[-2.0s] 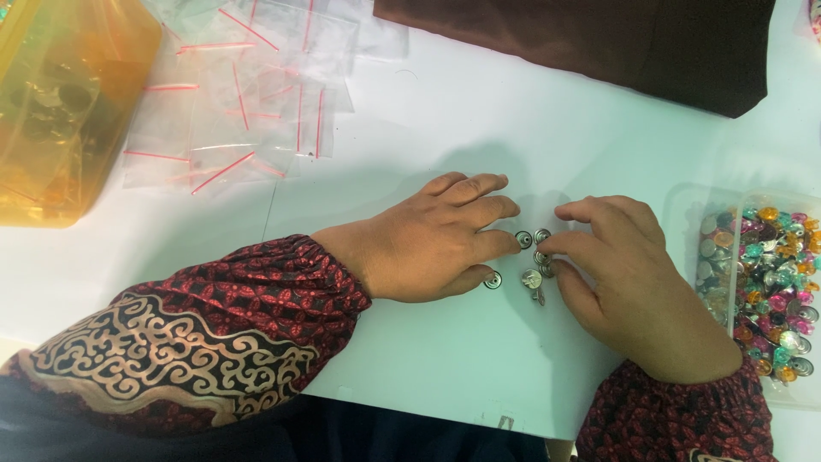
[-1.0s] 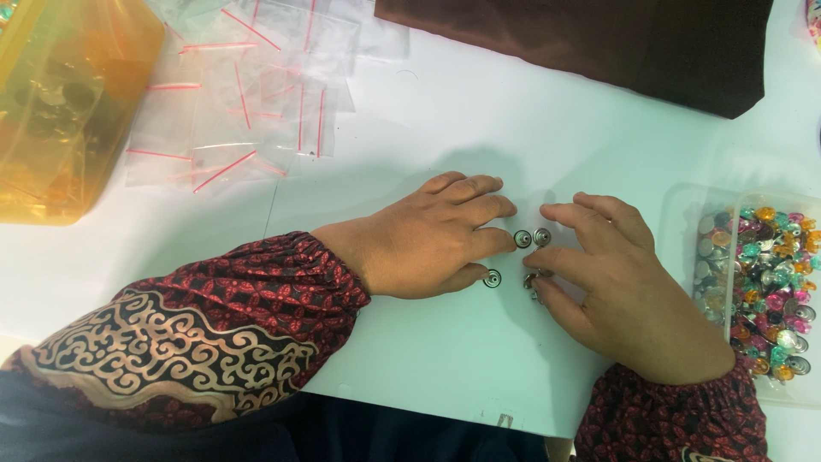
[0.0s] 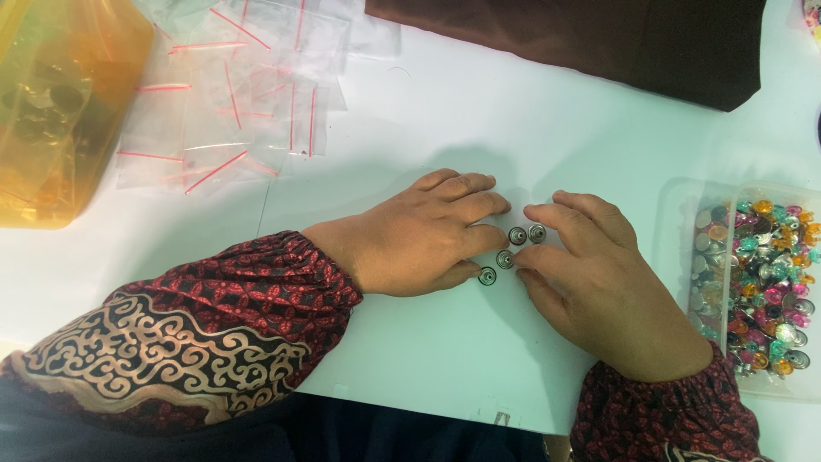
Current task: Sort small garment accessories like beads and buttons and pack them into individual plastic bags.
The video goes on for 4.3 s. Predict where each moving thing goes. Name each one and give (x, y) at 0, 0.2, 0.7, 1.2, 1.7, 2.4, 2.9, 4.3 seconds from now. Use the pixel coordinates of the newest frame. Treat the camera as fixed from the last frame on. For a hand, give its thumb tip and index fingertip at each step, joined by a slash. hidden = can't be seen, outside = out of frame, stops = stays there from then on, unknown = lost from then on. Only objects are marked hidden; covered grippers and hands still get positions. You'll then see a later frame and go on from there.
dark-faced metal button: (533, 293) (532, 293) (538, 296) (543, 300) stops
right hand: (523, 270)/(522, 262) (536, 272)/(530, 258) (528, 308)/(533, 278) (535, 315)/(540, 282) (539, 322)/(541, 287) (539, 307)/(534, 274) (537, 305)/(532, 269) (551, 260)/(545, 242)

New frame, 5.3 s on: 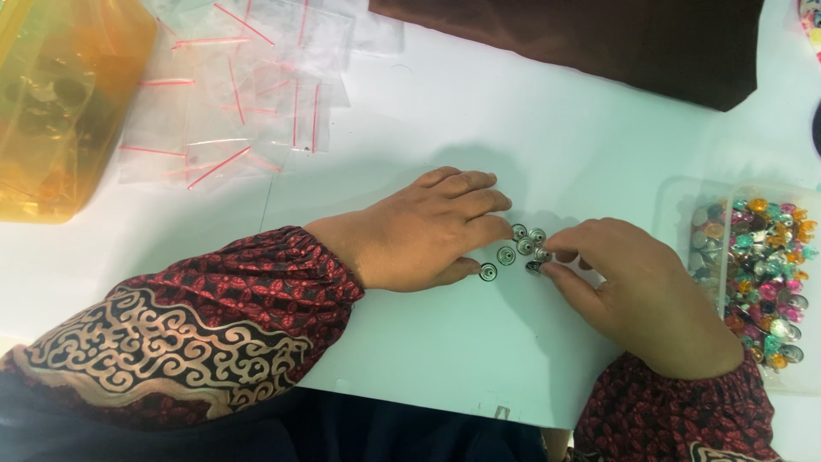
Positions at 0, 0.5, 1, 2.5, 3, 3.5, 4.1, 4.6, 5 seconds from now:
silver metal button: hidden hidden hidden outside (521, 193) (500, 219) (498, 224) stops
left hand: (473, 271)/(506, 235) (506, 264)/(531, 247) (796, 286)/(775, 286) (676, 251)/(674, 267) (497, 200)/(494, 204) (472, 206)/(497, 212) (463, 217)/(499, 232) (484, 223)/(499, 230) (485, 225)/(496, 231)
right hand: (548, 272)/(543, 254) outside (770, 285)/(764, 287) outside (533, 197)/(528, 193) (517, 218)/(508, 210) (543, 235)/(523, 231) (537, 276)/(539, 258) (532, 278)/(526, 264)

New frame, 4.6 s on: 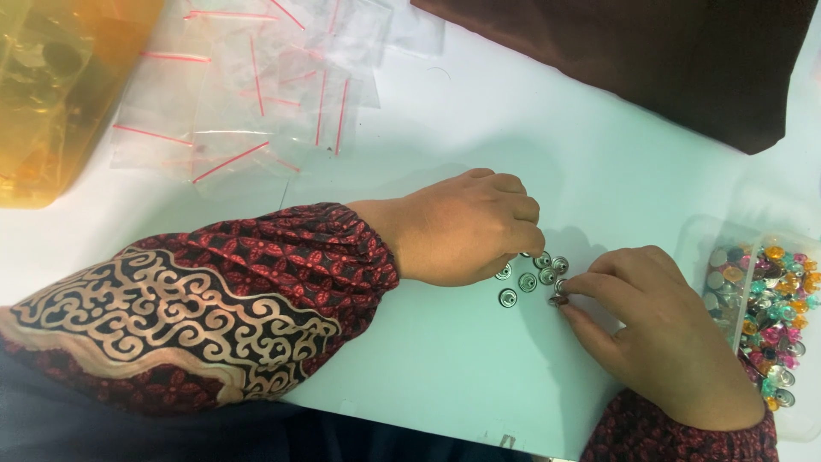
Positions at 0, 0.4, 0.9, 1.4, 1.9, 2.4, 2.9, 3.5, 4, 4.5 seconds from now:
dark-faced metal button: (558, 299) (554, 302) (551, 300) (546, 301) (542, 302) stops
right hand: (562, 305)/(567, 288) (558, 308)/(555, 293) (559, 304)/(565, 300) (564, 298)/(577, 302) (563, 301)/(563, 305) (549, 313)/(568, 305) (550, 311)/(567, 298) (552, 314)/(559, 288) (602, 280)/(594, 260) (583, 281)/(581, 257)

